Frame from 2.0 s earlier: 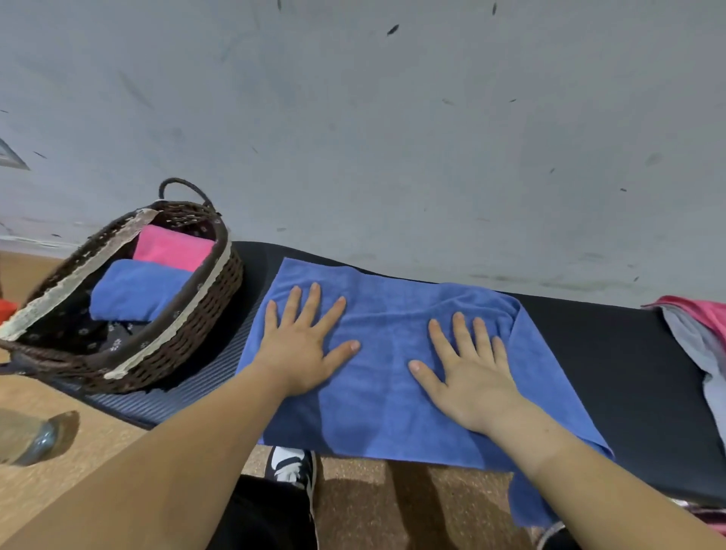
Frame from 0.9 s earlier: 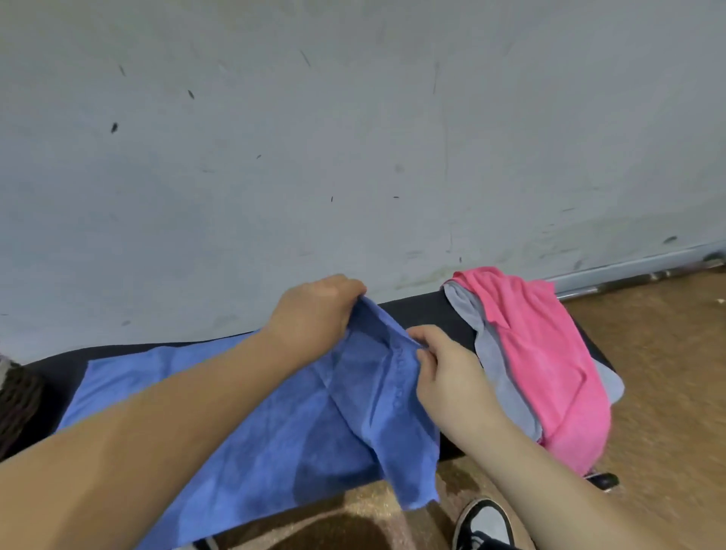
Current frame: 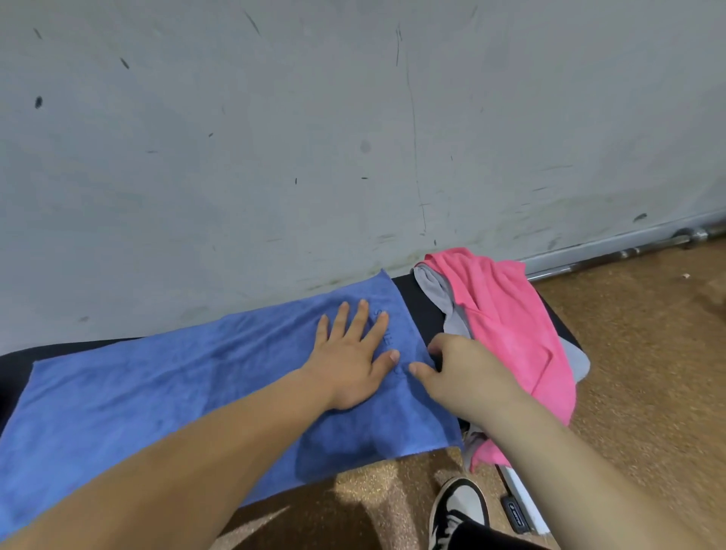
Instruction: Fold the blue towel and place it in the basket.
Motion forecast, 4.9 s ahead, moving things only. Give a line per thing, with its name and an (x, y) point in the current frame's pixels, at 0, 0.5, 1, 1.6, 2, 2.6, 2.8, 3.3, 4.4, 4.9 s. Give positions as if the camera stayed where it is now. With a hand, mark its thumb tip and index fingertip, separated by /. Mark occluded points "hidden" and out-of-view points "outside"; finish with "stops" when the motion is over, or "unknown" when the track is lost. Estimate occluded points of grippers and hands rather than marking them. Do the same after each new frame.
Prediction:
blue towel: (233, 391) (233, 389) (300, 390) (191, 435) (186, 414) (187, 422) (178, 428) (179, 430) (218, 425) (208, 428)
left hand: (393, 349)/(383, 310) (409, 301)/(387, 289) (412, 263)/(409, 273) (183, 301)/(187, 312) (97, 356)/(99, 357) (106, 445)/(94, 450) (74, 445)/(67, 448) (75, 480)/(66, 472) (121, 446)/(132, 424) (93, 449)/(101, 432)
right hand: (411, 362)/(432, 363) (421, 371)/(440, 372) (475, 312)/(487, 325) (186, 366)/(207, 377) (77, 414)/(91, 427) (190, 460)/(215, 385) (172, 453)/(201, 381) (179, 457)/(203, 390) (189, 321)/(193, 324) (164, 313)/(169, 315)

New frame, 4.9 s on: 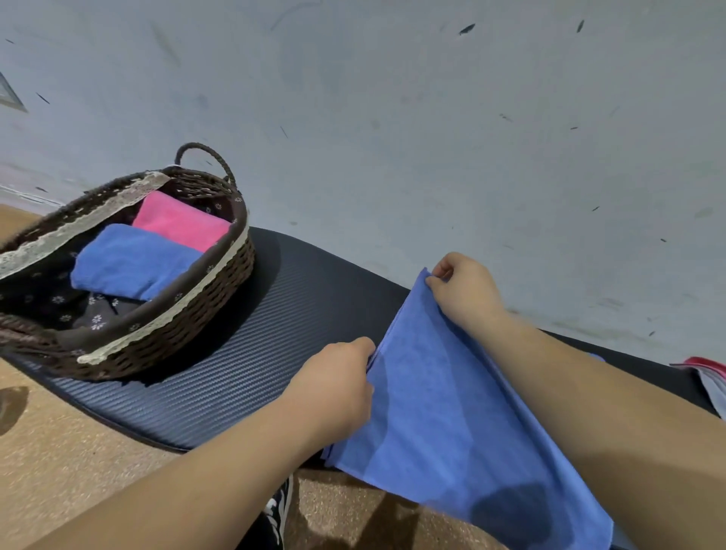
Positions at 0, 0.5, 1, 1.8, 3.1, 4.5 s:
blue towel: (465, 420) (502, 427) (486, 414) (516, 420) (553, 425) (514, 414)
left hand: (365, 377)/(367, 361) (435, 431)/(423, 366) (445, 404)/(427, 344) (485, 410)/(473, 349) (480, 488)/(460, 475) (435, 343)/(438, 343)
right hand: (434, 275)/(437, 280) (464, 334)/(467, 318) (538, 388)/(554, 353) (573, 451)/(590, 398) (587, 539)/(587, 518) (603, 389)/(597, 388)

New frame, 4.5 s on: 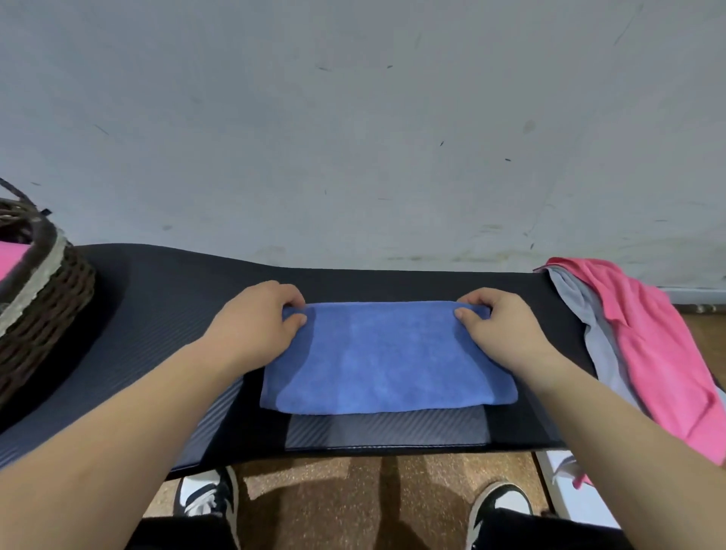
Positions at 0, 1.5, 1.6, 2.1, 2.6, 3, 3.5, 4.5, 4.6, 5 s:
blue towel: (388, 357) (371, 360) (400, 364) (462, 371) (454, 359) (444, 361) (440, 367) (461, 359) (457, 362) (455, 358)
left hand: (300, 313)/(303, 312) (321, 291)/(332, 282) (362, 289)/(369, 283) (460, 332)/(463, 306) (440, 381)/(443, 326) (437, 384)/(440, 343) (411, 358)/(402, 310) (442, 372)/(454, 341) (440, 379)/(447, 341) (446, 383)/(440, 351)
right hand: (463, 310)/(459, 311) (405, 347)/(409, 304) (418, 341)/(423, 303) (462, 333)/(489, 369) (461, 332)/(473, 336) (456, 350)/(454, 309) (446, 376)/(449, 320) (446, 376)/(443, 319) (467, 349)/(460, 308) (459, 324)/(448, 314)

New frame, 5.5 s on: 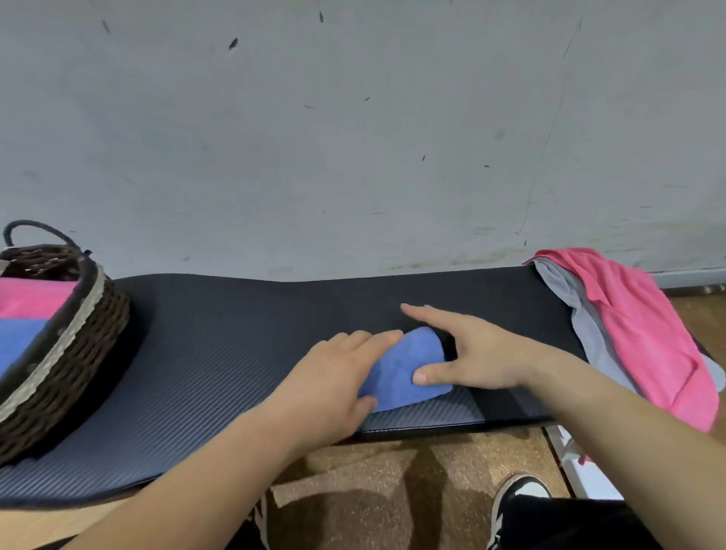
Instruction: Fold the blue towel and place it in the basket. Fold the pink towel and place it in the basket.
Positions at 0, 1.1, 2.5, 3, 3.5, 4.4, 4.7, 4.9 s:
blue towel: (397, 372) outside outside outside stops
pink towel: (647, 331) (647, 331) (647, 331) (647, 331) (647, 331) (627, 392) (485, 399) (455, 387)
left hand: (377, 394)/(399, 331) outside outside (268, 334)/(290, 311) (486, 369)/(496, 361) (492, 315)/(494, 260) (431, 310)/(443, 314) (378, 337)/(375, 342)
right hand: (414, 376)/(404, 310) outside (6, 340)/(18, 327) (297, 352)/(311, 351) (565, 312)/(566, 314) (512, 284)/(502, 277) (471, 284)/(455, 268) (466, 278)/(452, 272)

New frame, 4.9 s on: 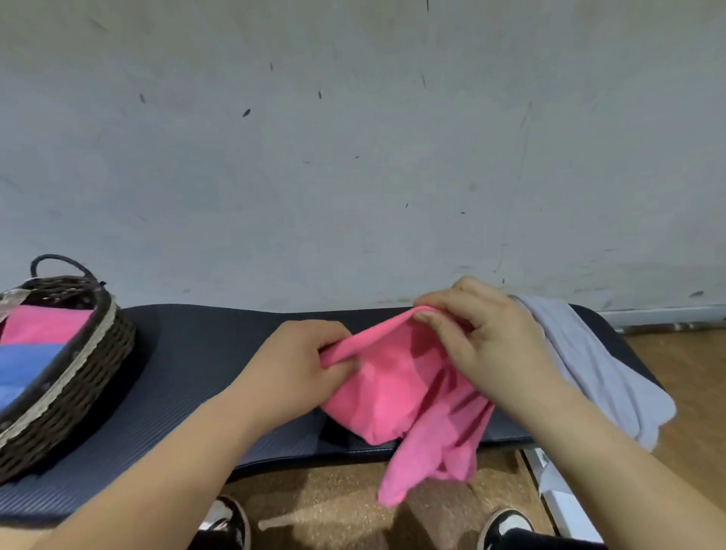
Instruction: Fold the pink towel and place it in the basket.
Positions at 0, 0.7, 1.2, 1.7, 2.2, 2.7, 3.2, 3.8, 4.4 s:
pink towel: (414, 397) (305, 431) (319, 407) (324, 401) (289, 390) (288, 389) (315, 385) (380, 379) (353, 375)
left hand: (358, 359)/(354, 363) (244, 342)/(230, 349) (216, 323)/(228, 311) (308, 405)/(285, 360) (252, 395)/(236, 349) (372, 356)/(373, 333) (426, 369)/(433, 362) (451, 276)/(452, 280) (483, 357)/(470, 323)
right hand: (425, 309)/(417, 304) (393, 319)/(389, 309) (368, 305)/(363, 304) (315, 403)/(340, 354) (298, 403)/(296, 349) (431, 386)/(461, 397) (447, 353)/(448, 362) (474, 350)/(482, 370) (499, 384)/(518, 378)

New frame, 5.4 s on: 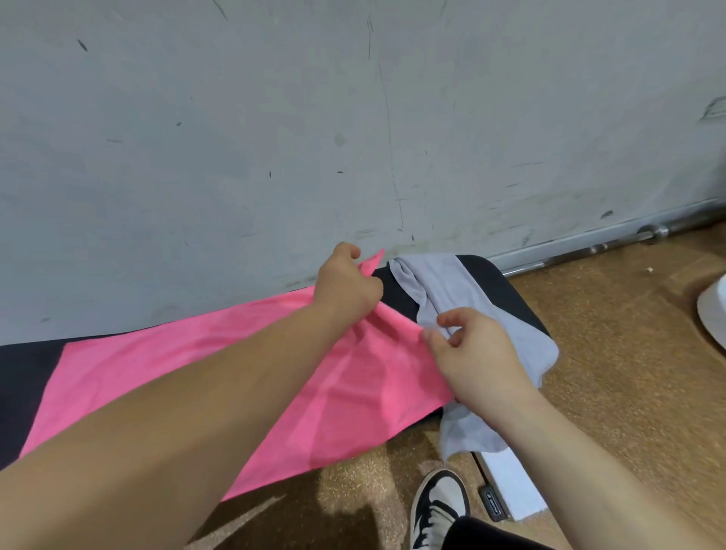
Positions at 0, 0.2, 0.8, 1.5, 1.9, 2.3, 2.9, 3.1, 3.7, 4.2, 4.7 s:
pink towel: (261, 391) (254, 401) (128, 430) (129, 428) (162, 424) (210, 414) (204, 420) (205, 418) (222, 404) (212, 396) (193, 394)
left hand: (367, 281)/(362, 258) (335, 265)/(326, 280) (82, 309)/(91, 300) (22, 393)/(26, 369) (60, 404)/(67, 374) (51, 424)/(52, 429) (63, 444)/(51, 452) (61, 452)/(44, 454) (177, 419)/(156, 386) (198, 455)/(190, 394) (147, 471)/(164, 412)
right hand: (426, 326)/(433, 322) (377, 342)/(383, 349) (55, 413)/(76, 409) (63, 426)/(89, 408) (165, 433)/(185, 367) (196, 447)/(245, 377) (165, 403)/(204, 371) (167, 403)/(199, 362) (247, 373)/(278, 326) (231, 432)/(247, 367) (230, 440)/(250, 372)

